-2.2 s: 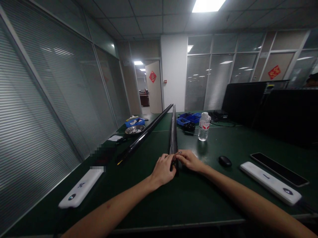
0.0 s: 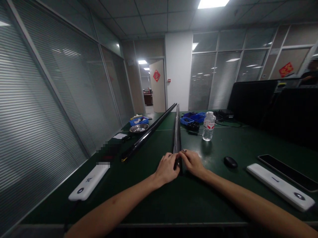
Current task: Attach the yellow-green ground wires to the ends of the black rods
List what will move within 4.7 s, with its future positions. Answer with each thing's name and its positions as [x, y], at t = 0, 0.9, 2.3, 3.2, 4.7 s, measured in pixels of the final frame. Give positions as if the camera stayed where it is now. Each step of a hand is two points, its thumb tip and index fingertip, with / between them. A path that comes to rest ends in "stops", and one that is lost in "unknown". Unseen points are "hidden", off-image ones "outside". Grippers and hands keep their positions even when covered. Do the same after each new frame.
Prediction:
yellow-green ground wire with ring terminal: [177, 164] [178, 165] hidden [173, 171] [173, 172]

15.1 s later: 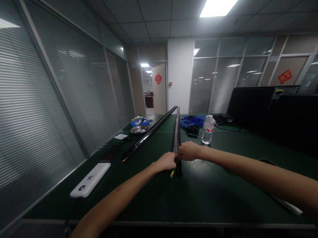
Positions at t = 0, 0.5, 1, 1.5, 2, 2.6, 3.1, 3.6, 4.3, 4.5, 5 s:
left hand: [175, 165]/[179, 164] [173, 166]/[179, 163] [173, 165]/[178, 164] [173, 165]/[179, 164] [174, 165]/[180, 163] [174, 165]/[178, 163] [173, 165]/[179, 163] [174, 165]/[179, 163] [174, 164]/[179, 163] [176, 158]/[178, 162] [174, 157]/[178, 160]

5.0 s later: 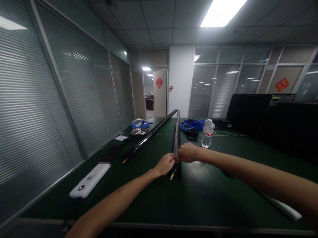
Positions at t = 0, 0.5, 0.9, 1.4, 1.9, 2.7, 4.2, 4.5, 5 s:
right hand: [179, 160]/[182, 158] [179, 162]/[186, 166] [179, 162]/[182, 162] [180, 161]/[187, 165] [178, 161]/[182, 160] [179, 161]/[184, 163] [178, 162]/[182, 162] [179, 162]/[186, 166] [178, 162]/[182, 161]

